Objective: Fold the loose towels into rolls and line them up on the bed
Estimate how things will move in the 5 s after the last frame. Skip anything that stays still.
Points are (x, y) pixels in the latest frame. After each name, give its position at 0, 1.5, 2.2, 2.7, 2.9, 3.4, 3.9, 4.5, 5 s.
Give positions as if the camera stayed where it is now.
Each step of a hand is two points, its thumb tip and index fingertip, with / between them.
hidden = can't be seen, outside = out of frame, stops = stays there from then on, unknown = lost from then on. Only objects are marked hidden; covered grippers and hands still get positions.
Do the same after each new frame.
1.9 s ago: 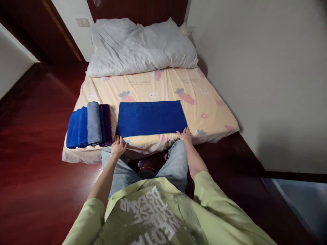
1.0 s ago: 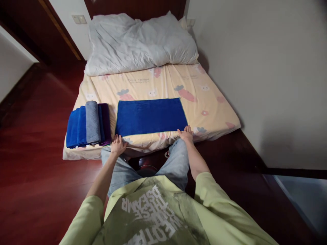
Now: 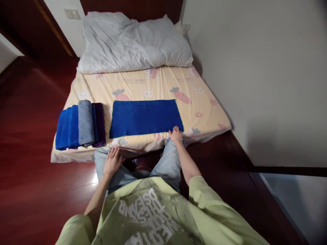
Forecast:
blue towel with green trim: (146, 118) (146, 118) (146, 118) (148, 118) (149, 118) (149, 121) (148, 121) (150, 119) (155, 98)
left hand: (121, 156)/(120, 148) (115, 165)/(117, 163) (141, 133)/(143, 131) (143, 136)/(144, 137) (144, 133)/(144, 134) (145, 100)/(146, 99) (147, 99)/(146, 98) (146, 89)/(145, 87) (129, 55)/(124, 57)
right hand: (170, 131)/(174, 127) (149, 136)/(154, 133) (149, 130)/(151, 130) (150, 130)/(149, 129) (150, 131)/(149, 131) (149, 132)/(148, 133) (149, 132)/(148, 133) (154, 131)/(154, 131) (190, 103)/(190, 102)

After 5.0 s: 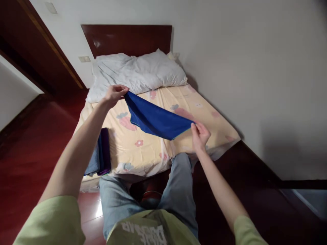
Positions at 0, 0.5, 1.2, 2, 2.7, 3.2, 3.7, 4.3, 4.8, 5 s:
blue towel with green trim: (157, 118) (154, 98) (148, 99) (147, 139) (145, 127) (147, 137) (147, 137) (147, 141) (146, 144) (147, 145)
left hand: (131, 89)/(128, 90) (100, 65)/(93, 59) (87, 77)/(74, 63) (109, 124)/(105, 120) (125, 142)/(123, 140) (128, 152)/(126, 153) (126, 155)/(125, 157) (126, 160)/(125, 163) (126, 165)/(125, 166) (126, 167)/(125, 168)
right hand: (192, 123)/(192, 121) (220, 60)/(215, 62) (215, 65)/(216, 64) (179, 116)/(183, 113) (168, 135)/(172, 133) (169, 146)/(170, 146) (171, 147)/(173, 149) (172, 151)/(175, 153) (171, 154)/(174, 154) (174, 155)/(176, 155)

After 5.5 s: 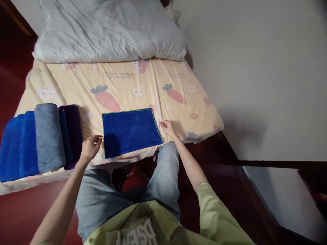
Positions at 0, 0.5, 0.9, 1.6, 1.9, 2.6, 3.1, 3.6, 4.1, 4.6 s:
blue towel with green trim: (131, 131) (131, 135) (132, 134) (132, 132) (133, 132) (131, 122) (131, 122) (131, 122) (131, 122) (130, 125)
left hand: (102, 139)/(103, 138) (108, 115)/(111, 114) (107, 116)/(108, 116) (108, 115)/(107, 114) (110, 116)/(106, 116) (113, 105)/(108, 101) (119, 146)/(121, 138) (106, 148)/(113, 141) (107, 152)/(112, 146) (161, 136)/(160, 136)
right hand: (160, 123)/(158, 123) (150, 113)/(147, 110) (151, 112)/(148, 111) (149, 110)/(148, 109) (148, 111)/(150, 110) (142, 105)/(142, 99) (150, 138)/(146, 131) (159, 137)/(152, 134) (157, 130)/(156, 128) (152, 111)/(150, 110)

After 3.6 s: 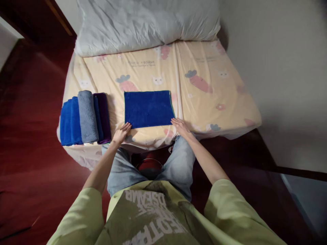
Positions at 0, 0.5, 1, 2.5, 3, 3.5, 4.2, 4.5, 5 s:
left hand: (127, 131)/(132, 126) (128, 135)/(132, 130) (178, 125)/(177, 125) (178, 127)/(178, 124) (180, 131)/(181, 130) (150, 131)/(150, 122) (130, 137)/(134, 127) (130, 136)/(133, 127) (126, 138)/(133, 133)
right hand: (176, 126)/(168, 123) (174, 118)/(173, 117) (170, 100)/(169, 99) (171, 89)/(170, 94) (171, 91)/(170, 94) (162, 106)/(163, 99) (175, 132)/(169, 127) (172, 128)/(166, 125) (178, 135)/(169, 131)

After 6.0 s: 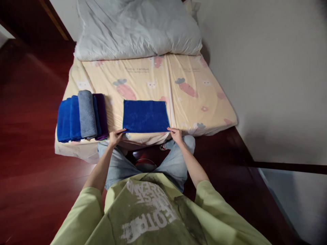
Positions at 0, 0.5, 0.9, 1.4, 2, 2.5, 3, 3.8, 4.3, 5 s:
left hand: (123, 132)/(125, 130) (122, 124)/(122, 125) (122, 122)/(121, 123) (122, 122)/(122, 123) (123, 122)/(122, 124) (123, 122)/(122, 123) (123, 122)/(123, 122) (127, 131)/(131, 124) (132, 128)/(132, 123) (123, 126)/(129, 123)
right hand: (171, 131)/(166, 129) (170, 122)/(169, 123) (170, 120)/(169, 122) (170, 120)/(169, 122) (170, 120)/(169, 123) (170, 121)/(169, 123) (169, 120)/(169, 123) (168, 126)/(163, 124) (167, 125)/(163, 122) (171, 124)/(164, 121)

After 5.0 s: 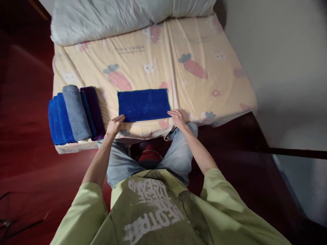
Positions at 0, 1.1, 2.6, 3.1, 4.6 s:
blue towel with green trim: (144, 105) (145, 108) (144, 108) (144, 108) (145, 115)
left hand: (120, 122)/(127, 117) (120, 120)/(120, 120) (120, 117)/(119, 117) (123, 121)/(126, 118) (120, 125)/(121, 125)
right hand: (173, 115)/(166, 113) (172, 111)/(176, 116) (171, 108)/(173, 110) (172, 116)/(166, 113) (172, 116)/(175, 120)

